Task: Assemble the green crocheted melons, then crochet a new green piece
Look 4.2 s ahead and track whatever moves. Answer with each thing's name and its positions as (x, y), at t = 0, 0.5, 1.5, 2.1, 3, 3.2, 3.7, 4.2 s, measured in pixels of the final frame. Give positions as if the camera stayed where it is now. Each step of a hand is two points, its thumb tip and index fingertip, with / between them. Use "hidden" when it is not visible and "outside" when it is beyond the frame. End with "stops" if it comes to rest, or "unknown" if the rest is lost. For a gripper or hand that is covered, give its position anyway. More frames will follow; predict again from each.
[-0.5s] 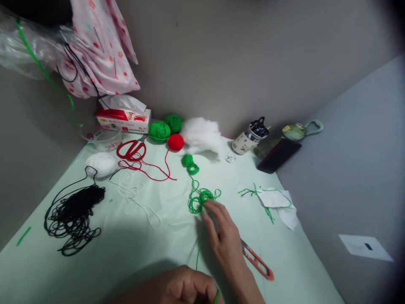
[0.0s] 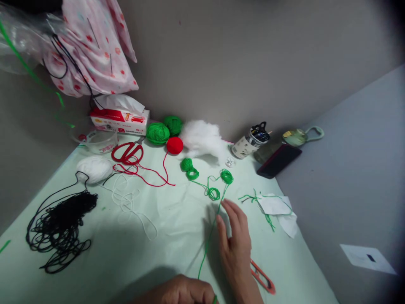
yellow-handled crochet hook: hidden hidden hidden outside (314, 290) (319, 287) outside outside
small green crochet piece: hidden hidden outside (253, 303) (237, 276) (236, 279) (237, 276) (236, 280)
right hand: (219, 218)/(219, 205) (207, 230)/(202, 230) unknown

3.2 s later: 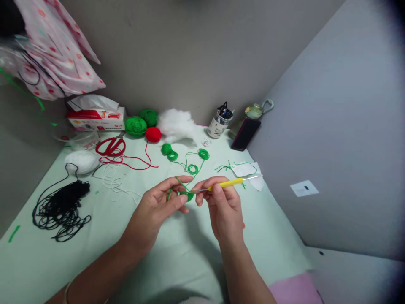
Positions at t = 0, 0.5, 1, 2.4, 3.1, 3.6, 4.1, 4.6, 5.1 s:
yellow-handled crochet hook: (228, 183) (197, 235) (224, 202) (223, 192) (232, 189) (230, 191) (229, 190) (231, 193) (230, 193)
left hand: (189, 192)/(191, 179) (190, 194)/(186, 173) (192, 194)/(190, 175) (195, 196)/(191, 175) (191, 195)/(190, 176) (190, 198)/(189, 176) (194, 199)/(189, 174) (192, 203)/(187, 172) (193, 199)/(187, 172)
right hand: (215, 183)/(204, 188) (190, 208)/(176, 199) (200, 197)/(190, 193) (207, 189)/(199, 189) (221, 186)/(212, 188) (216, 189)/(206, 192) (217, 188)/(208, 194) (217, 191)/(207, 195) (214, 193)/(205, 196)

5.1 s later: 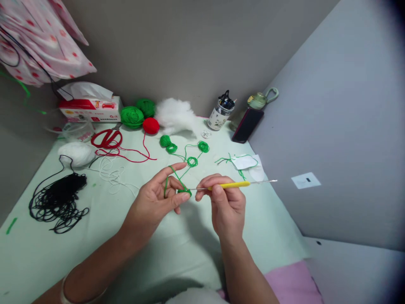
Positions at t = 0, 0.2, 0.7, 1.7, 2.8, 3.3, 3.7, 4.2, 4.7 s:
yellow-handled crochet hook: (232, 185) (229, 189) (227, 193) (205, 229) (230, 186) (228, 208) (219, 212) (223, 192) (232, 197)
left hand: (192, 191)/(186, 163) (192, 193)/(183, 161) (191, 191)/(177, 156) (194, 195)/(181, 163) (188, 188)/(187, 170) (191, 189)/(193, 173) (193, 191)/(190, 168) (192, 190)/(194, 172) (189, 191)/(189, 174)
right hand: (214, 185)/(204, 187) (210, 187)/(201, 190) (206, 191)/(199, 193) (190, 201)/(180, 193) (212, 185)/(201, 188) (205, 196)/(194, 190) (195, 196)/(185, 191) (203, 187)/(195, 186) (207, 194)/(196, 192)

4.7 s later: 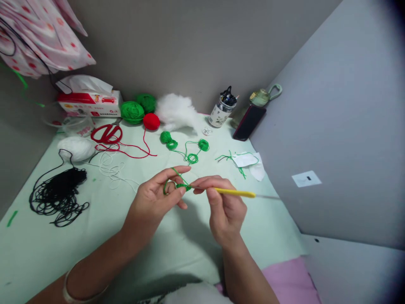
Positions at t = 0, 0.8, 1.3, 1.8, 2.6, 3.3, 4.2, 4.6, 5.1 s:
yellow-handled crochet hook: (233, 193) (205, 217) (225, 181) (229, 178) (220, 223) (231, 207) (224, 194) (227, 184) (234, 181)
left hand: (190, 187)/(189, 170) (192, 184)/(193, 169) (192, 184)/(196, 171) (188, 185)/(190, 172) (194, 190)/(189, 165) (186, 181)/(186, 166) (192, 185)/(195, 173) (190, 189)/(187, 160) (188, 185)/(188, 162)
right hand: (208, 189)/(196, 188) (193, 194)/(182, 188) (206, 179)/(198, 179) (214, 178)/(203, 182) (197, 198)/(188, 191) (205, 196)/(195, 190) (204, 189)/(196, 187) (213, 180)/(203, 181) (218, 179)/(206, 184)

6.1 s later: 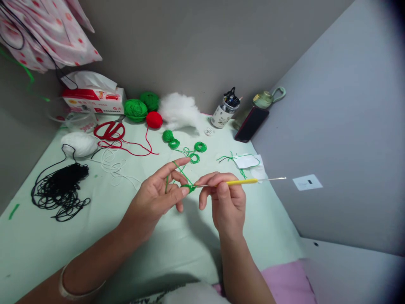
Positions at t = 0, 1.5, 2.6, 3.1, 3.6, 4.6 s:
yellow-handled crochet hook: (239, 182) (219, 211) (225, 180) (229, 179) (227, 209) (237, 189)
left hand: (193, 187)/(190, 162) (194, 186)/(196, 168) (194, 189)/(198, 170) (193, 185)/(194, 171) (191, 186)/(191, 169) (190, 181)/(193, 167)
right hand: (221, 182)/(210, 187) (201, 192)/(193, 184) (212, 176)/(204, 181) (216, 176)/(206, 181) (203, 197)/(191, 192) (218, 183)/(210, 184)

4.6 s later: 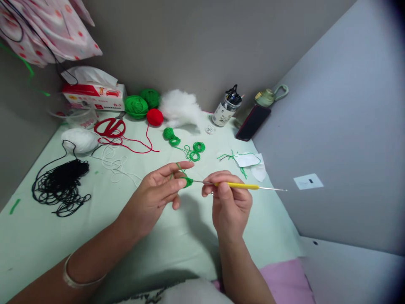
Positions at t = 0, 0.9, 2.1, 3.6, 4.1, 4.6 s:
yellow-handled crochet hook: (238, 186) (229, 177) (230, 180) (235, 191) (242, 194) (202, 228)
left hand: (191, 178)/(194, 164) (195, 186)/(198, 163) (193, 180)/(193, 160) (190, 185)/(195, 168) (191, 183)/(194, 167) (194, 185)/(190, 162)
right hand: (219, 180)/(211, 181) (216, 176)/(207, 178) (211, 178)/(203, 177) (211, 187)/(201, 186) (215, 187)/(206, 187) (192, 194)/(182, 189)

